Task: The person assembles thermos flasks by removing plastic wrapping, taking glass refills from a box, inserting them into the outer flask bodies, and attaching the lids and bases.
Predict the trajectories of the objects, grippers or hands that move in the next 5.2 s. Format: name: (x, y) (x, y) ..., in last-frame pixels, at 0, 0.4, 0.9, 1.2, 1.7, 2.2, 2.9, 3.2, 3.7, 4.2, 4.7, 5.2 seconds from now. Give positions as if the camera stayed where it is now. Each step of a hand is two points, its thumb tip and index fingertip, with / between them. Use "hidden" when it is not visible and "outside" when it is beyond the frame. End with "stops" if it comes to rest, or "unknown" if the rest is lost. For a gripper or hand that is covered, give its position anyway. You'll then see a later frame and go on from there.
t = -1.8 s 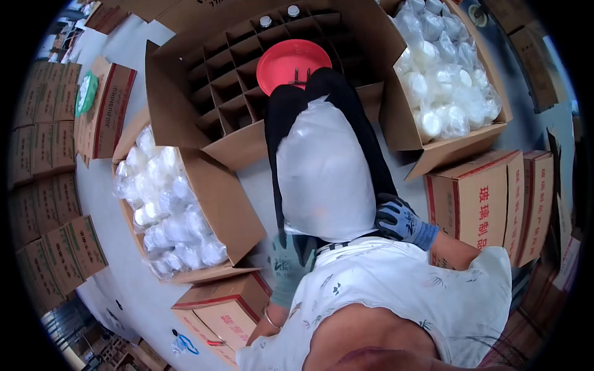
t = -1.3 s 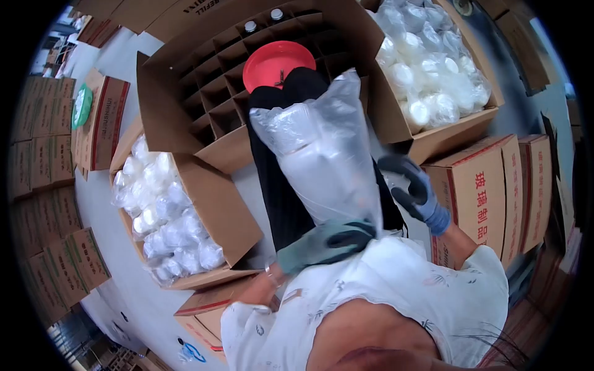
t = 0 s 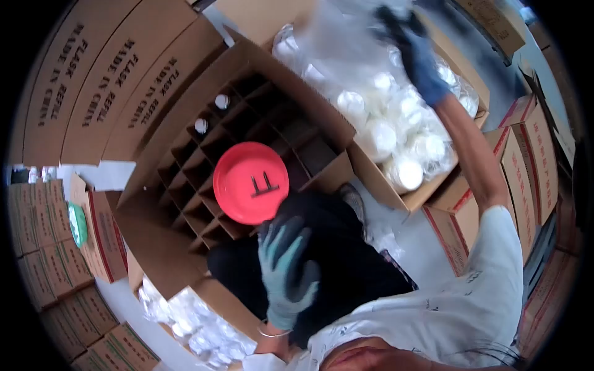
clear plastic bag: (345, 32) (323, 24) (319, 33) stops
white thermos flask: (347, 37) (323, 28) (319, 36) stops
white thermos flask: (345, 23) (345, 23) (346, 21) outside (305, 291) (324, 287) (279, 262) (305, 322) (303, 317) (302, 316) (304, 301) (304, 301)
white cup lid: (345, 18) (345, 18) (346, 17) outside (293, 155) (249, 266) (257, 191) (260, 169) stops
round white flask base: hidden hidden hidden hidden (309, 329) (358, 317) (238, 194) (281, 304) (270, 300) (261, 305) (194, 243) (234, 189)
left hand: (312, 262)/(307, 232) (323, 200)/(315, 181) (314, 190)/(306, 171) (313, 205)/(306, 182) (272, 319)/(234, 299) (282, 292)/(277, 278) (261, 311)/(250, 298) (240, 318)/(249, 297) (240, 331)/(240, 309) (251, 340)/(235, 309) (183, 270)/(187, 242) (222, 226)/(195, 211)
right hand: (399, 24)/(389, 11) (310, 47)/(313, 50) (339, 35)/(339, 36) outside unknown

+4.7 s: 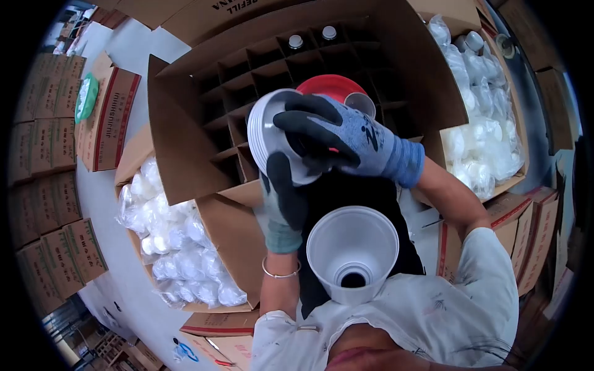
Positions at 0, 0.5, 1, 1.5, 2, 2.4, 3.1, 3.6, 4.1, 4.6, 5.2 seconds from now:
white thermos flask: (353, 255) (353, 255) (353, 255) (353, 255) (353, 255) (341, 273) (315, 267) (324, 263) (337, 260) (361, 268) (357, 272)
round white flask base: (283, 136) (311, 113) (313, 113) (313, 113) (313, 113) (313, 113) (313, 113) (313, 113) (313, 113) (313, 113) (304, 109)
silver glass refill: (329, 35) (329, 35) (327, 34) (350, 85) (360, 183) (304, 278) (345, 280) (354, 259) (387, 226) (367, 264) (355, 268)
left hand: (277, 156)/(283, 128) (327, 133)/(309, 100) (331, 125)/(309, 93) (321, 122)/(288, 95) (284, 190)/(270, 156) (304, 285)/(271, 239) (309, 264)/(304, 251) (310, 263)/(303, 253) (303, 266)/(298, 255) (346, 257)/(354, 240) (359, 241)/(343, 230)
right hand: (311, 160)/(287, 120) (309, 95)/(312, 81) (329, 35)/(328, 18) (422, 85)/(412, 60) (419, 207)/(439, 166) (411, 290)/(418, 266) (372, 344)/(364, 331) (378, 342)/(393, 324) (415, 328)/(440, 274) (399, 275)/(401, 247) (316, 123)/(301, 103)

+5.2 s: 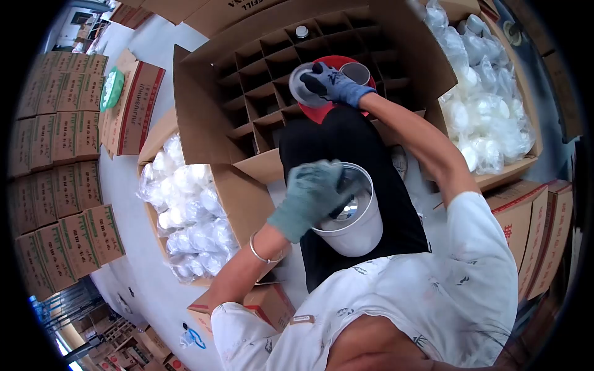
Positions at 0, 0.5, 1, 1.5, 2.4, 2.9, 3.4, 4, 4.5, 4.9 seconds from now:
white thermos flask: (350, 218) (361, 221) (361, 221) (361, 221) (366, 237) (382, 231) (376, 266) (397, 198) (364, 200) (290, 176)
round white flask base: (309, 84) (313, 94) (359, 89) (327, 97) (360, 217) (413, 220) (426, 271) (447, 194) (406, 165) (305, 129)
silver glass refill: (343, 206) (360, 208) (360, 208) (360, 208) hidden hidden hidden hidden hidden hidden
left hand: (351, 186)/(335, 175) (280, 113)/(323, 83) (339, 133)/(324, 98) (340, 140)/(336, 113) (350, 245)/(361, 201) (358, 194)/(350, 176) (353, 231)/(354, 221) (364, 210)/(378, 191) (308, 188)/(311, 166) (232, 191)/(233, 173)
right hand: (318, 94)/(304, 77) (355, 125)/(352, 68) (366, 169)/(349, 143) (345, 130)/(347, 78) (343, 190)/(331, 182) (422, 231)/(422, 207) (418, 249)/(408, 220) (419, 184)/(421, 149) (411, 170)/(388, 128) (339, 125)/(331, 103)

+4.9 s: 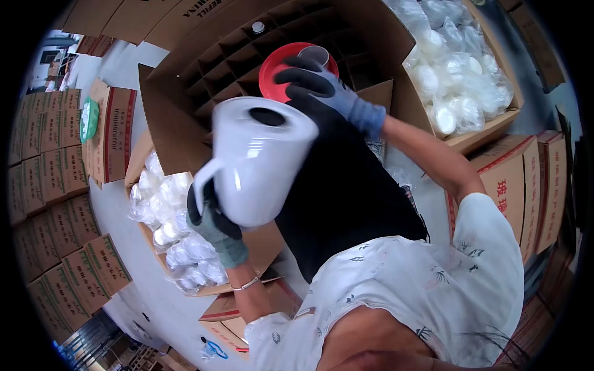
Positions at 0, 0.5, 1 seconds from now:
white thermos flask: (257, 165) (209, 141) (217, 144)
white cup lid: (314, 58) (311, 82) (289, 125)
round white flask base: (265, 117) (178, 138) (166, 155)
left hand: (204, 190)/(203, 172) (218, 166)/(232, 146) (288, 175)/(268, 153)
right hand: (294, 105)/(284, 86) (317, 75)/(298, 44) (302, 181)/(272, 175)

